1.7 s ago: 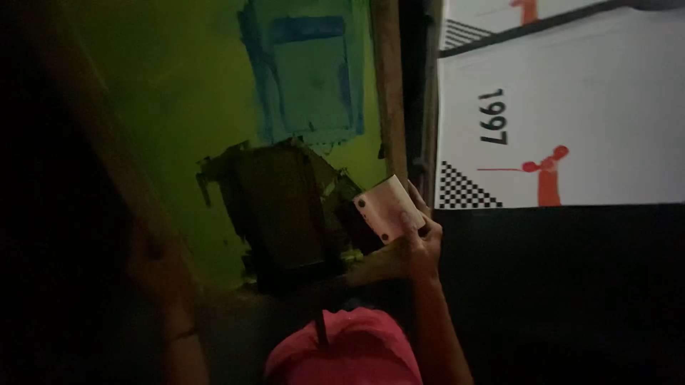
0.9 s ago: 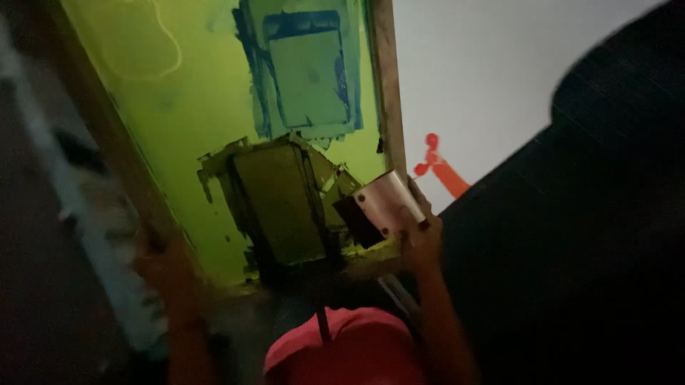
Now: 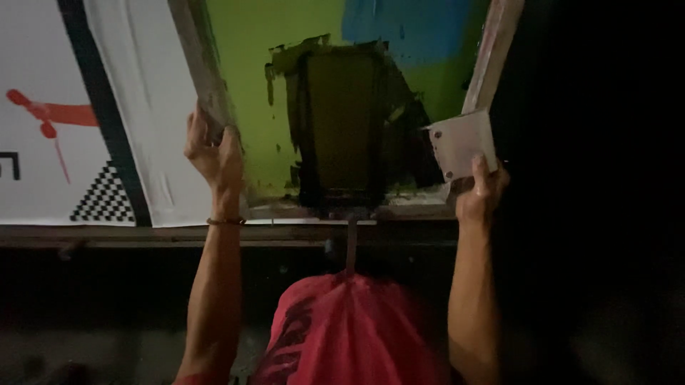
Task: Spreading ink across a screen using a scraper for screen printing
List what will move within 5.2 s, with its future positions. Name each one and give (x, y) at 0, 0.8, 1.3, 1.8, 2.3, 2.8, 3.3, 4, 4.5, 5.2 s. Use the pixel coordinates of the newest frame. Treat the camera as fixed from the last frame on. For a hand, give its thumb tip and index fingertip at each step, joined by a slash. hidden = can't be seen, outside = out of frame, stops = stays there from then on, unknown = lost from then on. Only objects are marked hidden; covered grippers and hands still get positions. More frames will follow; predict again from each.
wooden printing screen with green mesh: (342, 37) (336, 26) (335, 24) (335, 24) (331, 25) (329, 23) (332, 20) (327, 19) (328, 19) (328, 25)
metal-handled ink scraper (squeegee): (456, 148) (450, 146) (447, 145) (442, 143) (443, 130) (448, 134) (439, 135) (421, 169) (411, 176) (453, 125)
left hand: (225, 133)/(204, 95) (223, 132)/(197, 92) (221, 133)/(197, 100) (231, 128)/(203, 92) (224, 118)/(204, 89) (218, 123)/(200, 88) (222, 119)/(207, 89) (227, 121)/(200, 93) (229, 124)/(201, 98) (222, 115)/(203, 89)
right hand: (480, 148)/(485, 136) (472, 147)/(475, 132) (466, 146)/(474, 130) (458, 140)/(469, 131) (463, 122)/(473, 108) (473, 135)/(477, 121) (464, 129)/(471, 112) (448, 178)/(446, 164) (420, 183)/(415, 177) (463, 130)/(454, 125)

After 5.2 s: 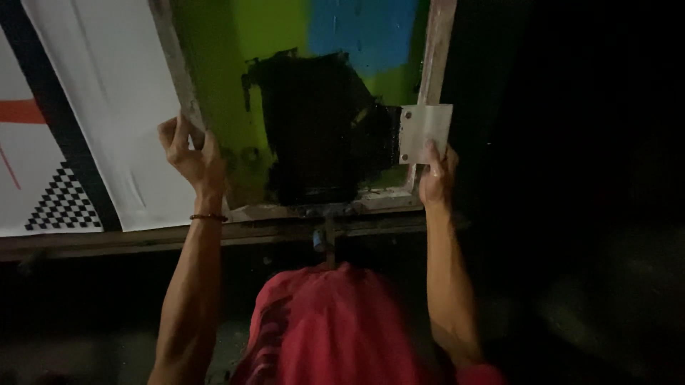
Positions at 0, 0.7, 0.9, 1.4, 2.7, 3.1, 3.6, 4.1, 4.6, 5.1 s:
metal-handled ink scraper (squeegee): (420, 134) (417, 137) (416, 137) (416, 138) (321, 176) (330, 181) (316, 123) (312, 106) (315, 123) (317, 207)
left hand: (203, 128)/(184, 104) (205, 134)/(188, 103) (207, 132)/(185, 104) (206, 130)/(183, 104) (306, 186)/(297, 170) (314, 189)/(306, 176) (298, 135)/(294, 137) (289, 122)/(288, 124) (287, 131)/(285, 146) (297, 223)/(296, 231)
right hand: (428, 139)/(420, 134) (424, 140)/(422, 139) (427, 136)/(423, 137) (421, 139)/(422, 134) (327, 178)/(334, 176) (340, 185)/(346, 182) (354, 133)/(334, 118) (352, 128)/(332, 110) (348, 137)/(336, 127) (340, 220)/(332, 212)

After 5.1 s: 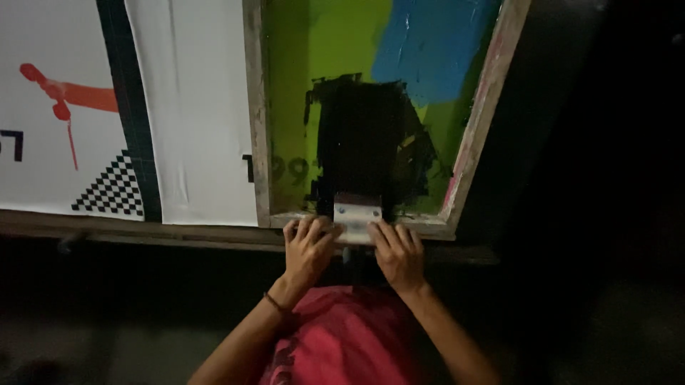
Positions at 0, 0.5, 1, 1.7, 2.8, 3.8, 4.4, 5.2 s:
metal-handled ink scraper (squeegee): (356, 219) (363, 113) (350, 209) (364, 140) (364, 135) (356, 231) (368, 235) (446, 175)
left hand: (337, 232)/(334, 240) (341, 116)/(338, 119) (329, 225)/(324, 232) (346, 149)/(337, 157) (339, 145)/(342, 146) (340, 243)/(338, 243) (334, 239)/(332, 219) (262, 144)/(245, 122)
right hand: (376, 235)/(370, 227) (391, 134)/(382, 121) (369, 225)/(364, 216) (390, 166)/(383, 151) (395, 155)/(383, 141) (379, 250)/(370, 238) (389, 250)/(388, 236) (461, 184)/(467, 174)

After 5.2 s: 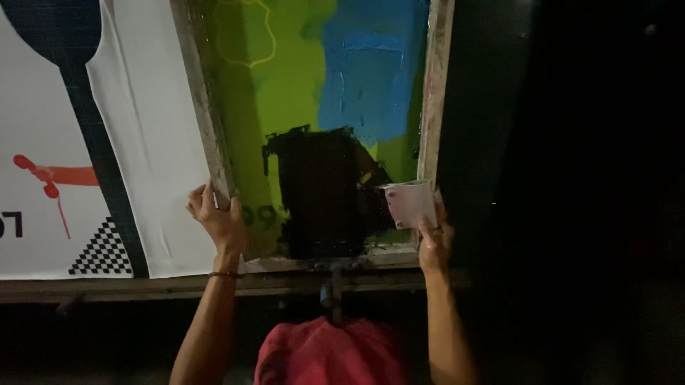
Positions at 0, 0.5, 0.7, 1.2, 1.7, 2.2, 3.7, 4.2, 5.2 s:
wooden printing screen with green mesh: (319, 112) (318, 114) (320, 117) (320, 110) (317, 112) (369, 103) (285, 117) stops
metal-handled ink scraper (squeegee): (405, 205) (409, 203) (410, 208) (410, 210) (404, 210) (473, 203) (389, 200) (385, 201) (378, 200)
left hand: (232, 195)/(212, 178) (226, 203)/(213, 180) (218, 201)/(208, 180) (209, 216)/(193, 184) (213, 214)/(187, 187) (267, 211)/(247, 185) (201, 194)/(175, 168) (204, 193)/(189, 173) (208, 189)/(186, 164)
right hand: (419, 213)/(425, 202) (425, 203)/(421, 197) (426, 208)/(422, 197) (420, 204)/(417, 196) (427, 216)/(429, 199) (493, 201)/(490, 187) (406, 209)/(416, 212) (403, 208)/(411, 208) (395, 199)/(405, 182)

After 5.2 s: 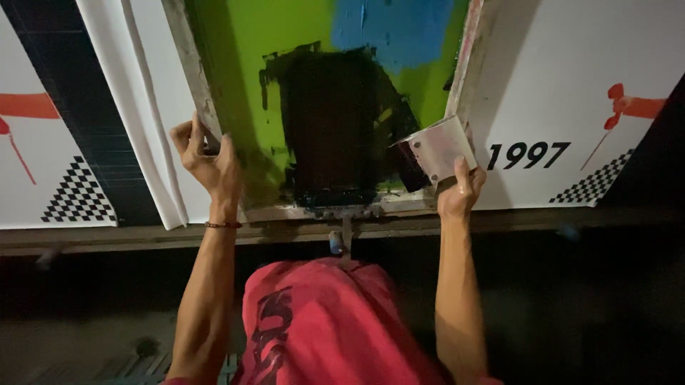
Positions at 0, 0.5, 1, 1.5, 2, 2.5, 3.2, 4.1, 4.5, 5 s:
metal-handled ink scraper (squeegee): (436, 153) (432, 152) (340, 186) (326, 188) (361, 185) (341, 150) (334, 201) (331, 202) (337, 103) (341, 193)
left hand: (223, 138)/(194, 104) (225, 132)/(197, 105) (308, 189)/(301, 164) (305, 198)/(300, 179) (341, 193)/(337, 179) (322, 154)/(316, 144) (318, 221)/(315, 219) (312, 221)/(309, 223) (315, 120)/(312, 122) (325, 214)/(324, 209)
right hand: (461, 153)/(470, 132) (456, 154)/(465, 133) (348, 188)/(348, 178) (339, 190)/(336, 181) (370, 190)/(365, 179) (362, 160)/(359, 142) (361, 220)/(350, 208) (358, 218)/(346, 206) (376, 114)/(365, 106) (368, 209)/(357, 197)

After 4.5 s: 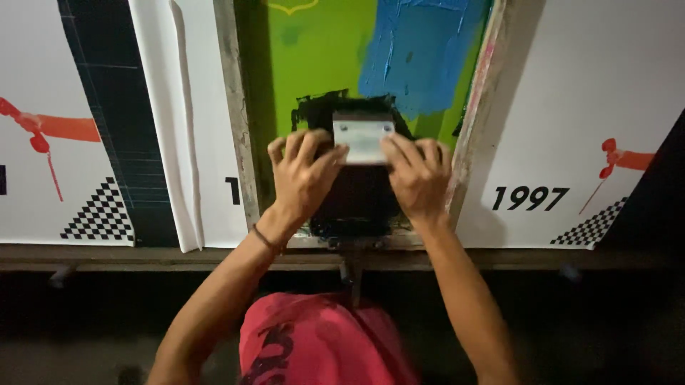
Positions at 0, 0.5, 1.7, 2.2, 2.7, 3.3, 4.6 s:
metal-handled ink scraper (squeegee): (364, 138) (358, 220) (353, 207) (352, 239) (352, 251) (436, 194) (458, 184)
left hand: (344, 152)/(341, 154) (343, 240)/(342, 234) (331, 194)/(329, 190) (333, 256)/(333, 253) (334, 266)/(335, 256) (263, 172)/(229, 145) (237, 152)/(214, 123)
right hand: (397, 150)/(388, 142) (383, 237)/(373, 225) (382, 193)/(372, 183) (376, 254)/(367, 243) (375, 265)/(370, 252) (447, 204)/(468, 178) (484, 194)/(481, 184)

